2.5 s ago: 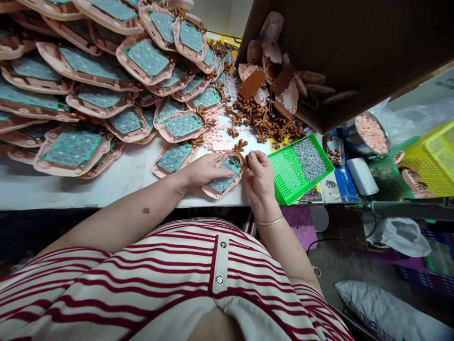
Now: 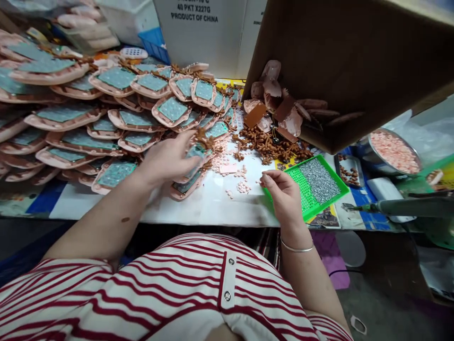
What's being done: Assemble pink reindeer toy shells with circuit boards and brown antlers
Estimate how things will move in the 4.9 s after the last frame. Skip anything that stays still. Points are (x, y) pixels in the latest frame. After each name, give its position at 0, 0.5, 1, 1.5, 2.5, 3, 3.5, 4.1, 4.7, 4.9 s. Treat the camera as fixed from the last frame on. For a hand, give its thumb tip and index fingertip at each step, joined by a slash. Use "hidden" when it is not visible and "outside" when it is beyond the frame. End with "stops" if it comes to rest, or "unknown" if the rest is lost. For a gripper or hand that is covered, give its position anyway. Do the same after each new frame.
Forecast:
pink toy shell: hidden hidden (291, 124) (276, 126) (225, 199) (227, 198) (234, 200) (238, 202) (242, 218) (244, 231)
green and brown circuit board with speaker: hidden hidden (310, 115) (319, 122) (255, 210) (227, 234) (231, 230) (231, 247) (251, 251) (258, 253)
right hand: (263, 175)/(264, 173) (280, 135)/(283, 127) (314, 115)/(311, 115) (325, 123)/(321, 120) (279, 209)/(258, 197) (238, 221)/(240, 212) (237, 221)/(239, 210) (243, 232)/(231, 224) (256, 225)/(256, 215) (248, 230)/(253, 224)

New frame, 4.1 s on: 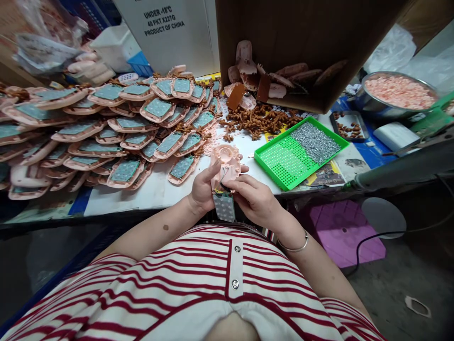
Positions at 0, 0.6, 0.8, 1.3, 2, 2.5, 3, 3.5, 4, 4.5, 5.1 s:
pink toy shell: (226, 167) (228, 177) (230, 185) (230, 187) (231, 190) (230, 191) (220, 186) (223, 196) (224, 196) (226, 198) (229, 198)
green and brown circuit board with speaker: (224, 206) (241, 205) (248, 204) (241, 217) (241, 217) (240, 214) (247, 191) (244, 158) (251, 161) (251, 167) (262, 176)
left hand: (222, 158)/(240, 162) (233, 177)/(243, 166) (238, 184)/(251, 174) (228, 173)/(249, 175) (218, 175)/(255, 173) (243, 175)/(244, 179) (231, 167)/(232, 170) (235, 177)/(241, 186) (239, 179)/(241, 185) (237, 183)/(242, 187) (241, 185)/(243, 184)
right hand: (234, 192)/(220, 184) (244, 182)/(242, 173) (235, 185)/(240, 180) (244, 176)/(243, 171) (242, 177)/(245, 169) (235, 183)/(238, 166) (245, 210)/(239, 189) (243, 149)/(251, 171) (250, 156)/(256, 154) (248, 176)/(251, 154) (261, 167)/(264, 155)

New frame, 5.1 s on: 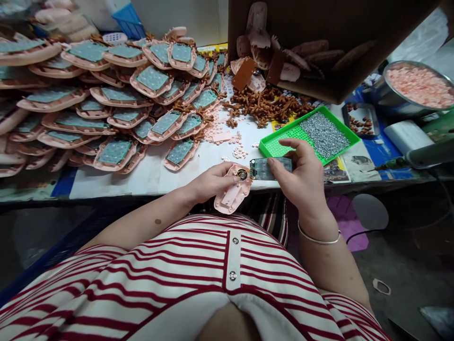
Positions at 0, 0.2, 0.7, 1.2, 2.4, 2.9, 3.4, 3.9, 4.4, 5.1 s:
pink toy shell: (233, 189) (234, 190) (233, 189) (234, 187) (233, 180) (232, 180) (231, 180) stops
green and brown circuit board with speaker: (270, 169) (267, 169) (254, 168) (251, 179) (238, 181) (236, 181) (233, 182) stops
left hand: (247, 177)/(247, 176) (247, 180)/(246, 175) (240, 180)/(243, 168) (240, 173)/(244, 165) (237, 167)/(240, 160) (239, 170)/(240, 162) (237, 170)/(239, 164) stops
right hand: (269, 158)/(274, 146) (270, 158)/(267, 155) (260, 155)/(256, 153) (254, 175)/(253, 167) (241, 180)/(243, 172) (240, 180)/(242, 172) (228, 198)/(236, 165) (226, 199)/(234, 170) (231, 198)/(234, 170) (232, 196)/(233, 168)

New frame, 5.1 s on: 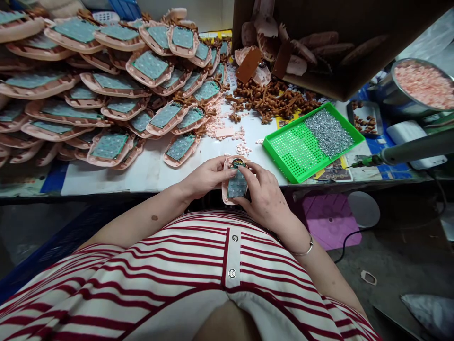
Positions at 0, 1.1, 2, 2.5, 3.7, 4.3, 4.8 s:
left hand: (241, 171)/(245, 165) (239, 170)/(243, 161) (239, 170)/(243, 160) (243, 172)/(247, 162) (250, 182)/(250, 170) (254, 189)/(254, 180) (252, 188)/(255, 178)
right hand: (236, 194)/(238, 166) (235, 197)/(243, 165) (235, 195)/(243, 162) (234, 196)/(243, 161) (238, 191)/(248, 158) (242, 185)/(248, 174) (252, 171)/(249, 174)

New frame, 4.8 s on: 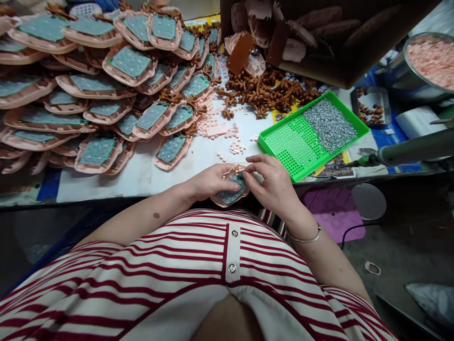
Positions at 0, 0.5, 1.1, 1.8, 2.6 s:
left hand: (244, 190)/(249, 178) (244, 188)/(247, 180) (243, 187)/(247, 179) (241, 178)/(244, 172) (243, 178)/(245, 170)
right hand: (244, 171)/(243, 173) (248, 173)/(247, 176) (247, 172)/(243, 172) (227, 191)/(235, 165) (227, 190)/(237, 166)

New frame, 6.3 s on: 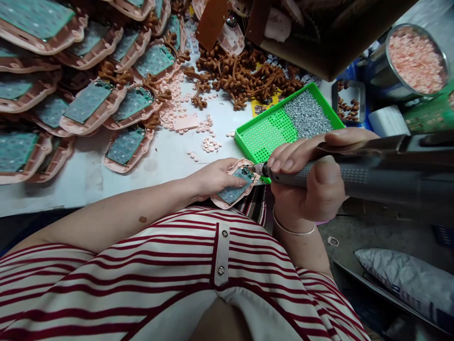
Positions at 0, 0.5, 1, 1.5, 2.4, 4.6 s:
pink toy shell: (234, 185) (235, 184) (234, 186) (233, 185) (234, 187) (221, 163)
green and brown circuit board with speaker: (235, 186) (236, 185) (235, 187) (234, 186) (235, 187) (222, 163)
gray electric screwdriver: (369, 172) (379, 177) (381, 176) (370, 166) (437, 165) (354, 205)
left hand: (251, 185)/(252, 174) (250, 190)/(253, 173) (250, 189)/(252, 176) (249, 185)/(250, 179) (252, 187)/(251, 180) (234, 159)/(235, 147)
right hand: (314, 169)/(295, 164) (345, 158)/(333, 162) (328, 170)/(324, 151) (276, 160)/(284, 137) (341, 147)/(351, 134) (252, 188)/(256, 169)

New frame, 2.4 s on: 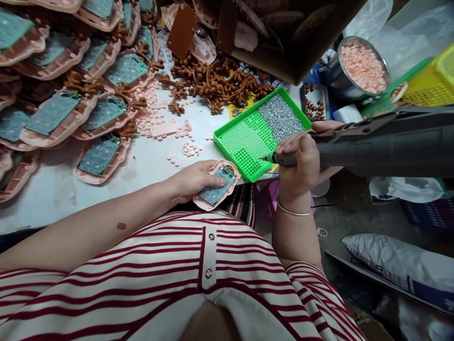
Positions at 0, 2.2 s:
pink toy shell: (216, 186) (202, 164)
green and brown circuit board with speaker: (217, 186) (203, 163)
gray electric screwdriver: (369, 148) (302, 187)
left hand: (232, 184)/(233, 177) (213, 159)/(214, 147)
right hand: (301, 139)/(309, 127) (221, 181)/(226, 164)

